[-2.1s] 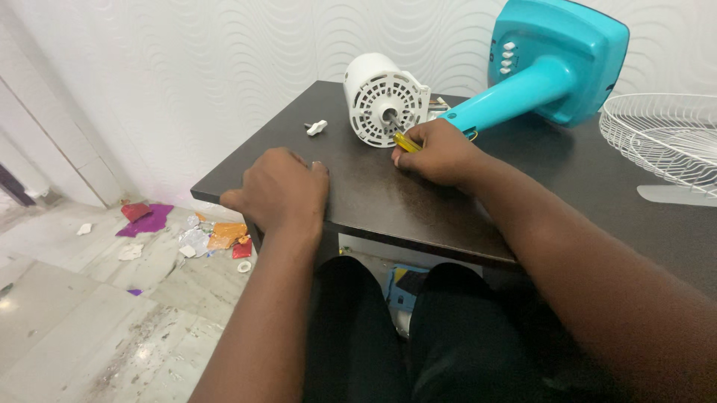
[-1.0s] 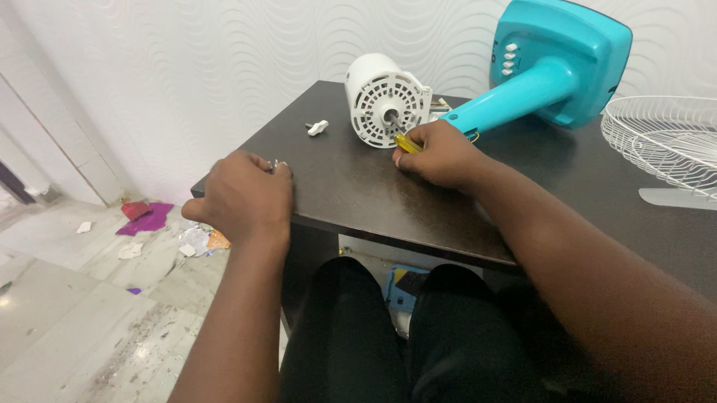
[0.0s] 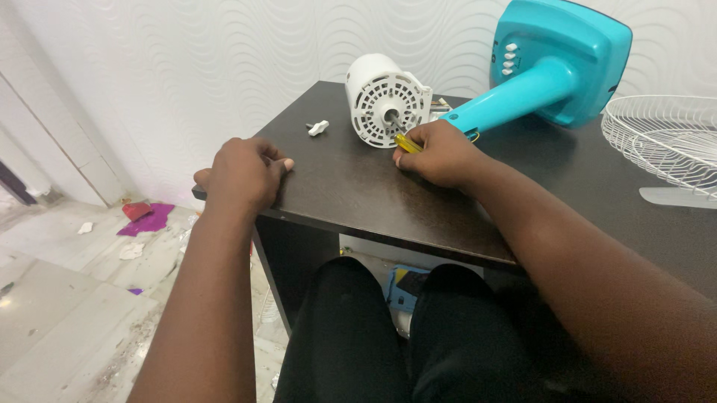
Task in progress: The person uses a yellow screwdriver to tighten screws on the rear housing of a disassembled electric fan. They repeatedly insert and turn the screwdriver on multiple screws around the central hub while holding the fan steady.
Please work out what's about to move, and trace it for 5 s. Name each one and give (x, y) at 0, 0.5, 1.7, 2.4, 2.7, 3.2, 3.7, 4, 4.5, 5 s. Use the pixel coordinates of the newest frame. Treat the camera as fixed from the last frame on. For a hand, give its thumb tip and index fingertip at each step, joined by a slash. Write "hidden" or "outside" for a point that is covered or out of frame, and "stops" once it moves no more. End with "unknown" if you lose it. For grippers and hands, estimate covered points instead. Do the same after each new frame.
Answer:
yellow screwdriver: (406, 142) (403, 142) (441, 101) (419, 116) (420, 117) (424, 119) (418, 111) (417, 112) (413, 111) (423, 114)
left hand: (290, 164)/(280, 165) (294, 165)/(277, 166) (394, 109)/(391, 122) (403, 98)/(407, 115) (400, 101)/(405, 115) (401, 101)/(409, 115) (404, 95)/(404, 107) (401, 94)/(405, 104) stops
right hand: (396, 162)/(401, 160) (397, 160)/(403, 155) (421, 91)/(435, 93) (402, 107)/(423, 105) (402, 106)/(420, 104) (406, 108)/(421, 110) (403, 107)/(430, 111) (408, 118)/(414, 104) (397, 117)/(418, 97) (403, 107)/(422, 88)

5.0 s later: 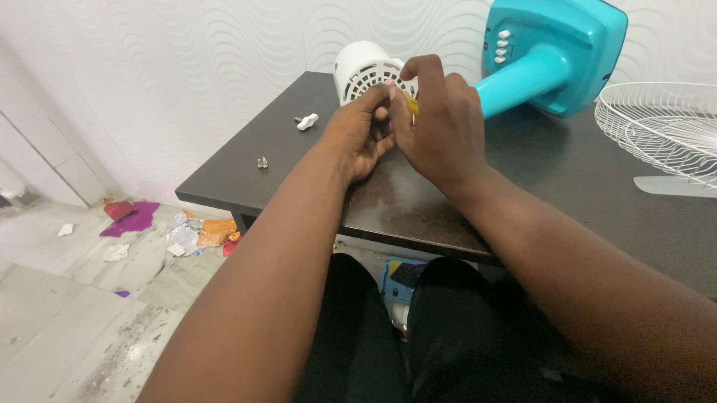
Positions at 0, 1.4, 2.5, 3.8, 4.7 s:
left hand: (391, 79)/(396, 94) (389, 83)/(395, 95) (392, 83)/(397, 95) (389, 82)/(396, 94) (378, 89)/(374, 80)
right hand: (390, 97)/(409, 77) (390, 106)/(406, 78) (389, 96)/(412, 57) (399, 111)/(407, 55) (400, 96)/(413, 83)

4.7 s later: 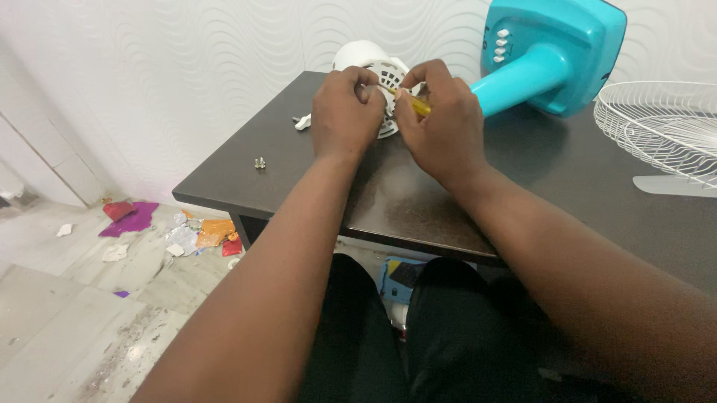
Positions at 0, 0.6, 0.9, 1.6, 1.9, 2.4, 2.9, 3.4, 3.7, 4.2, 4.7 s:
yellow screwdriver: (412, 102) (423, 89) (424, 90) (425, 90) (423, 91) (417, 98) (415, 101) (413, 98) stops
left hand: (375, 90)/(371, 81) (375, 86)/(363, 84) (385, 88)/(371, 80) (376, 78)/(371, 77) (384, 84)/(368, 83) (373, 91)/(342, 59) (372, 97)/(345, 69) (372, 98)/(348, 68) (373, 96)/(351, 67) (379, 95)/(376, 86) (380, 96)/(377, 86)
right hand: (398, 97)/(410, 84) (416, 92)/(425, 82) (418, 93)/(427, 83) (417, 93)/(426, 81) (416, 93)/(425, 81) (404, 92)/(417, 86) (402, 94)/(417, 89) (397, 95)/(410, 69) (400, 104)/(409, 63) (398, 100)/(412, 66) (400, 99)/(413, 71)

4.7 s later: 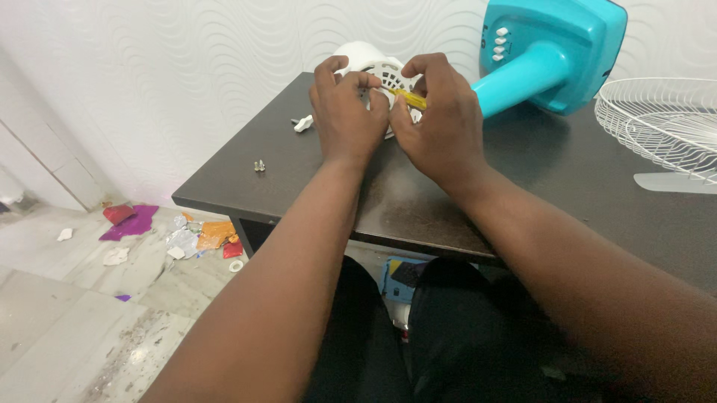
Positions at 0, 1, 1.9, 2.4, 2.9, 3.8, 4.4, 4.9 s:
yellow screwdriver: (407, 97) (403, 99) (407, 93) (421, 88) (417, 98) (419, 87) (420, 96) (419, 102)
left hand: (377, 95)/(374, 86) (376, 95)/(367, 82) (369, 91)/(341, 62) (367, 89)/(346, 69) stops
right hand: (397, 98)/(410, 70) (391, 104)/(401, 81) (393, 98)/(402, 84) (402, 80)/(411, 84) (396, 95)/(408, 85) (396, 84)/(404, 76) (390, 82)/(401, 82) (397, 94)/(406, 90)

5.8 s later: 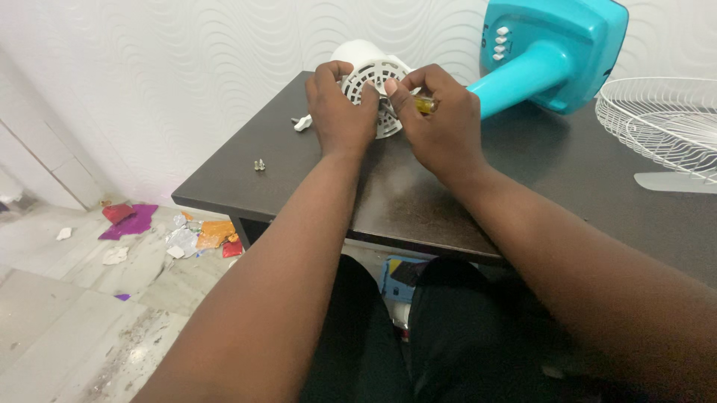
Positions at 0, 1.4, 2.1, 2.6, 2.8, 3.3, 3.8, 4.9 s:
yellow screwdriver: (420, 103) (420, 88) stops
left hand: (369, 88)/(345, 71) (377, 89)/(373, 86) stops
right hand: (391, 90)/(405, 93) (431, 82)/(430, 86) (429, 84)/(423, 89) (431, 84)/(423, 87) (426, 83)/(419, 87) stops

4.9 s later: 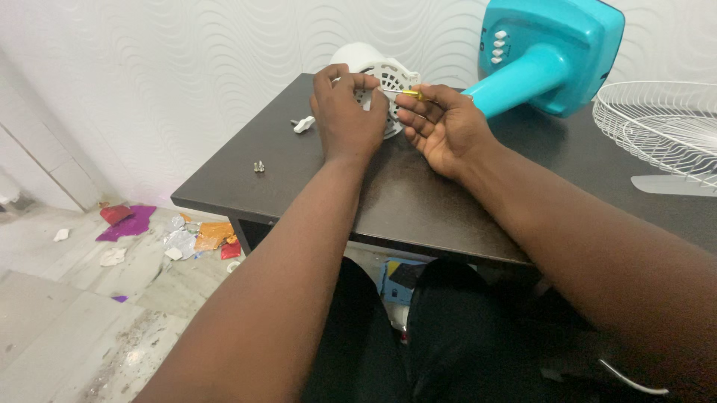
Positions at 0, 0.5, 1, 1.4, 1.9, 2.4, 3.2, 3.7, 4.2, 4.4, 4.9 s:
left hand: (379, 96)/(372, 85) (379, 95)/(369, 89) (376, 95)/(366, 94) (376, 95)/(368, 94) (379, 90)/(370, 90) (358, 101)/(354, 85) (296, 162)/(296, 150) (281, 169)/(255, 125) (282, 170)/(243, 132) (284, 169)/(247, 140) (278, 167)/(246, 144)

